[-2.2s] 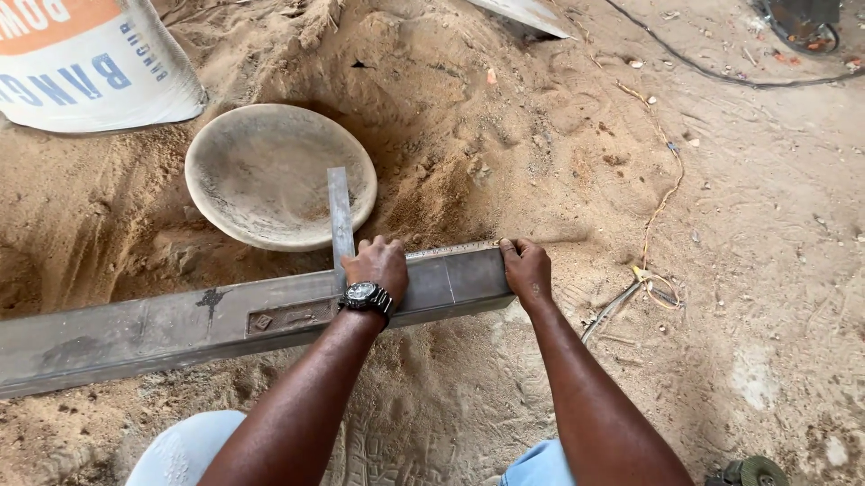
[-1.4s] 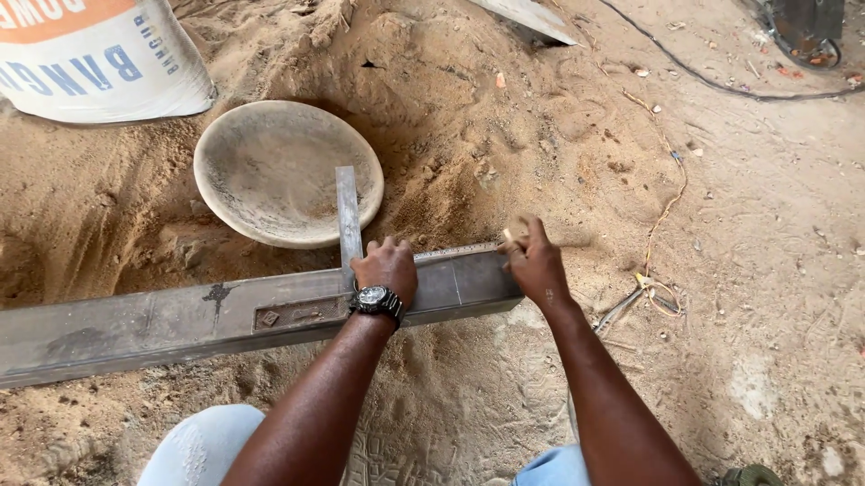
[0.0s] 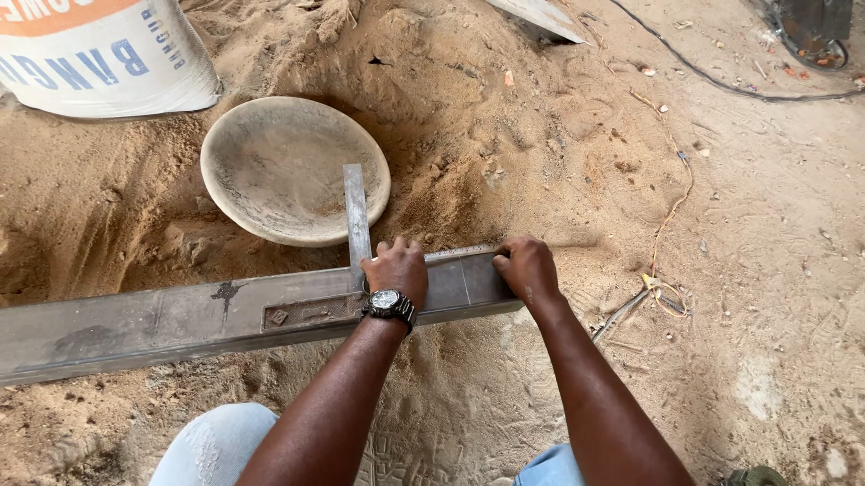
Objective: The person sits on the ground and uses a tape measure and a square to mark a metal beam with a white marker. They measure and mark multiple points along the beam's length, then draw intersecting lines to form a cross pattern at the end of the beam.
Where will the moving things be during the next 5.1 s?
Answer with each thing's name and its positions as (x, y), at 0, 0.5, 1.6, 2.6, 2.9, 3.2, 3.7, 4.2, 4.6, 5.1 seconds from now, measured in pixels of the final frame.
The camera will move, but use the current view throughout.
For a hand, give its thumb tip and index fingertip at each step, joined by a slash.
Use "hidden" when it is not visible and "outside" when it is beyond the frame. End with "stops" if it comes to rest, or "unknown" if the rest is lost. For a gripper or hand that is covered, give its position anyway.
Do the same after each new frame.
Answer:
metal try square: (359, 251) (359, 251) (369, 261) (495, 271) (496, 271) (497, 270) (496, 266) stops
white and green tape measure: (420, 258) (423, 258) (482, 467) stops
white chalk marker: (530, 255) (564, 257) hidden hidden (559, 256) (522, 258) (503, 254) stops
left hand: (411, 262)/(408, 254) (414, 265)/(410, 254) (328, 319)/(319, 306) (454, 332)/(453, 309) (454, 335)/(455, 312) (454, 340)/(455, 314) (457, 340)/(457, 311) (460, 338)/(457, 311) (453, 334)/(456, 311) (452, 335)/(454, 318)
right hand: (497, 261)/(500, 253) (564, 265)/(564, 253) (560, 298)/(554, 292) (575, 277)/(569, 270) (563, 264)/(562, 250) (527, 264)/(526, 257) (506, 256)/(510, 252) (503, 256)/(505, 252) (539, 355)/(533, 350) (502, 258)/(505, 251)

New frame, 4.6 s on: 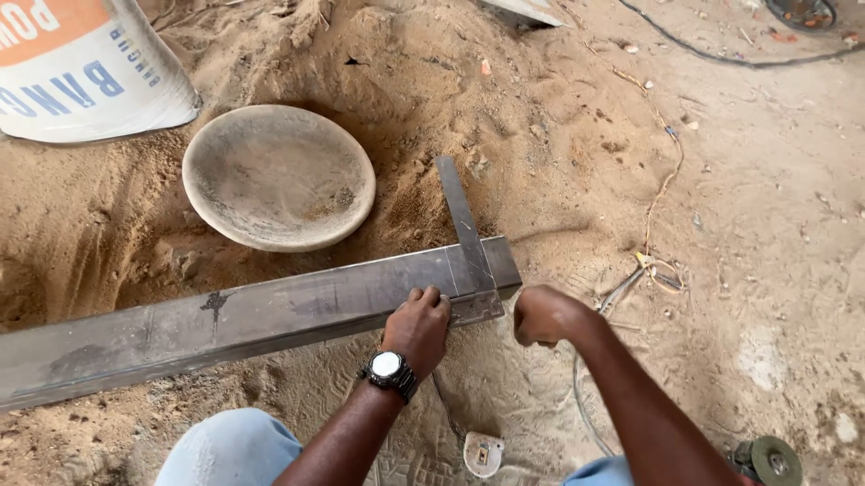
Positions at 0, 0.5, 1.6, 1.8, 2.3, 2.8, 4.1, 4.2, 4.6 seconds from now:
metal try square: (472, 251) (471, 251) (428, 256) (427, 278) (440, 276) (450, 269) stops
left hand: (440, 324)/(442, 302) (439, 325)/(441, 309) (352, 303)/(372, 285) (387, 334)/(375, 300) (421, 297)/(392, 291) (428, 286)/(441, 261) stops
right hand: (527, 340)/(521, 336) (487, 246)/(489, 240) (513, 307)/(506, 300) (432, 324)/(428, 336) (430, 317)/(441, 307) (433, 320)/(445, 308) stops

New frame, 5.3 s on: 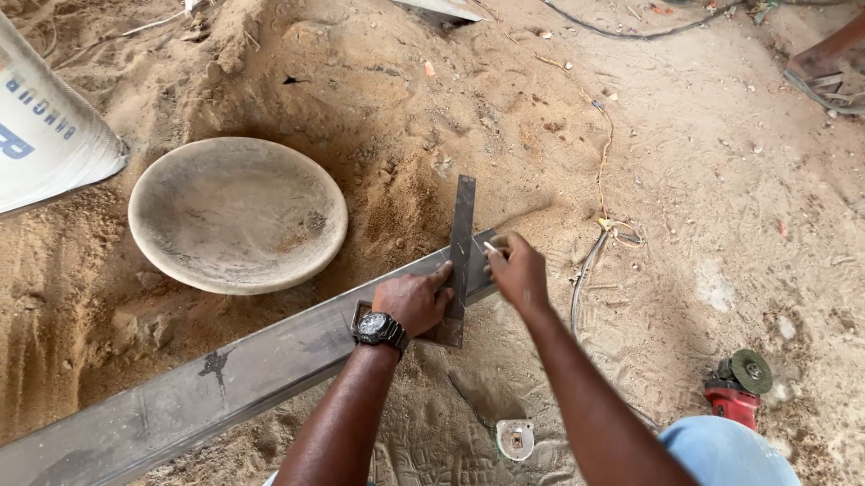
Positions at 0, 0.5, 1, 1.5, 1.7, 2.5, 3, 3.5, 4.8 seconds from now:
white chalk marker: (489, 247) (478, 234) (479, 234) (478, 232) (476, 233) (477, 232) (472, 232) hidden hidden
right hand: (493, 252)/(492, 245) (481, 236)/(484, 234) (482, 235)/(483, 233) (476, 237)/(478, 235) (477, 237)/(479, 236) (480, 232)/(480, 233) (476, 235)/(477, 236) (475, 312)/(476, 315) (475, 276)/(474, 275)

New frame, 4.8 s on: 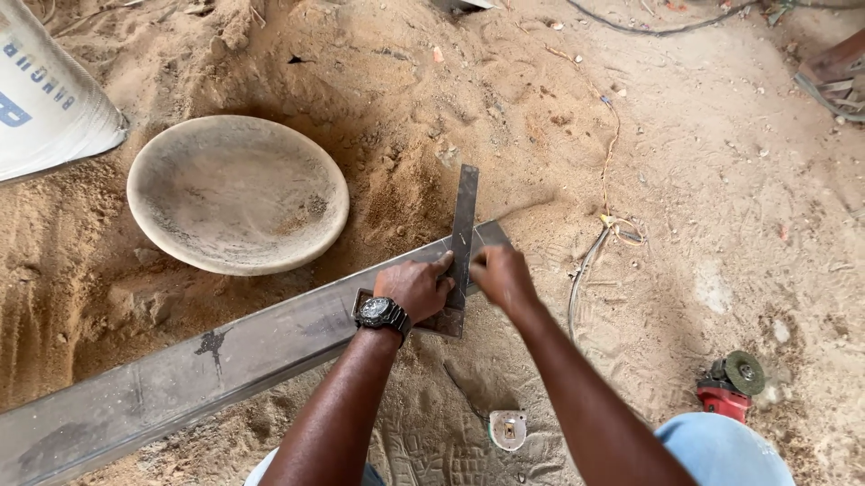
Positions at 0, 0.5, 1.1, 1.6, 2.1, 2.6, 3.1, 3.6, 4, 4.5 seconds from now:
metal try square: (459, 258) (432, 277) (433, 286) (416, 302) (441, 288) (448, 283) stops
left hand: (453, 283)/(451, 256) (442, 344)/(436, 303) (417, 340)/(414, 337) (376, 360)/(345, 354) (386, 339)/(372, 325) (394, 338)/(374, 324) stops
right hand: (477, 268)/(476, 267) (468, 332)/(464, 322) (427, 329)/(427, 319) (434, 316)/(439, 300) (436, 314)/(438, 301) (439, 311)/(441, 301) (462, 325)/(465, 309) (458, 312)/(459, 306) stops

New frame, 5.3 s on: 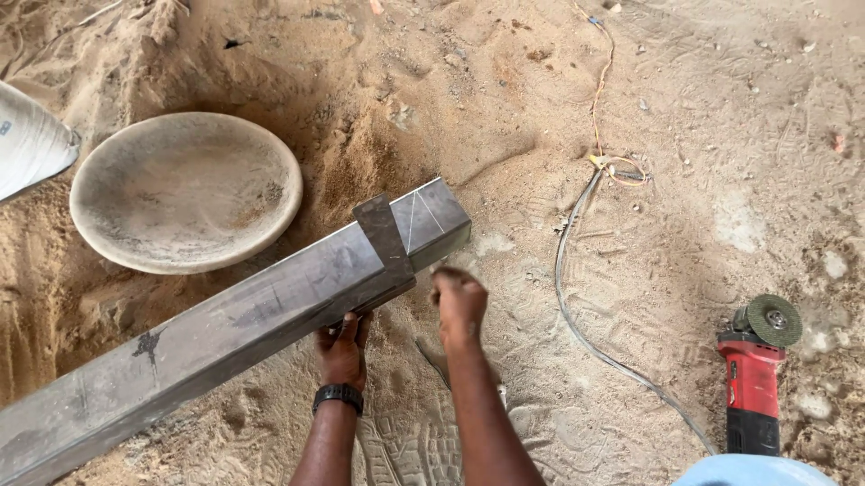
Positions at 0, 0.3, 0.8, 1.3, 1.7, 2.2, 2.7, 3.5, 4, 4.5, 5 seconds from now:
metal try square: (392, 254) (391, 251) (389, 252) (392, 253) (367, 328) (300, 460) stops
white and green tape measure: (501, 396) (501, 396) (501, 396) (501, 396) (487, 380) (472, 302) (331, 265) (326, 341) (173, 343) (226, 272) (244, 260)
white chalk marker: (417, 277) (416, 276) (413, 260) hidden hidden hidden hidden hidden (397, 263) (390, 305) (387, 317)
left hand: (352, 315)/(336, 304) (352, 314)/(337, 304) (349, 313)/(334, 303) (352, 310)/(334, 299) (324, 377)/(327, 370) (367, 335)/(351, 305) (393, 282)/(347, 207) (366, 323)/(341, 297) (215, 320)/(213, 316) (263, 258)/(264, 255) (266, 241)/(269, 245)
right hand: (436, 274)/(433, 272) (415, 284)/(418, 278) (411, 265)/(412, 263) (473, 346)/(479, 330) (465, 365)/(515, 346) (474, 263)/(491, 243) (352, 205)/(354, 197) (349, 303)/(348, 298) (385, 262)/(387, 268) (387, 308)/(385, 302) (382, 316)/(382, 309)

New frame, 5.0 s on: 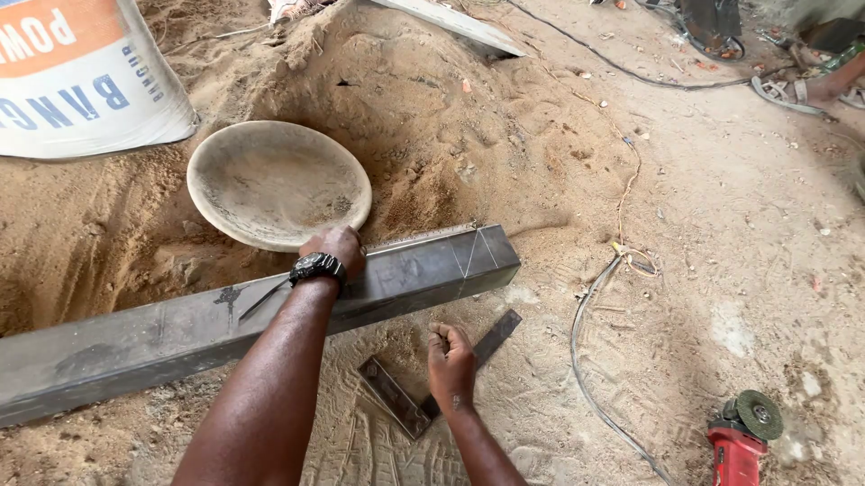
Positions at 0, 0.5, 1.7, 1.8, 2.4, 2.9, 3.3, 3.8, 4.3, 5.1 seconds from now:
white and green tape measure: (349, 250) (350, 252) (354, 252) (355, 252) (356, 249) (355, 252) (356, 253) (354, 252) (353, 254) (416, 270)
white chalk marker: (437, 335) hidden (429, 247) (430, 246) (428, 241) (509, 222) (545, 216) (441, 243) (427, 247) (475, 188)
left hand: (356, 243)/(353, 248) (355, 245)/(354, 246) (357, 246)/(356, 250) (358, 246)/(357, 250) (359, 247)/(358, 251) (361, 251)/(362, 254) (361, 248)/(361, 254) (362, 247)/(362, 253) (359, 248)/(355, 255) (441, 273)/(423, 241)
right hand: (434, 333)/(433, 327) (431, 336)/(428, 332) (430, 248)/(434, 243) (430, 248)/(434, 243) (427, 249)/(430, 244) (508, 227)/(510, 226) (542, 224)/(546, 219) (442, 248)/(446, 241) (428, 249)/(432, 243) (473, 197)/(462, 182)

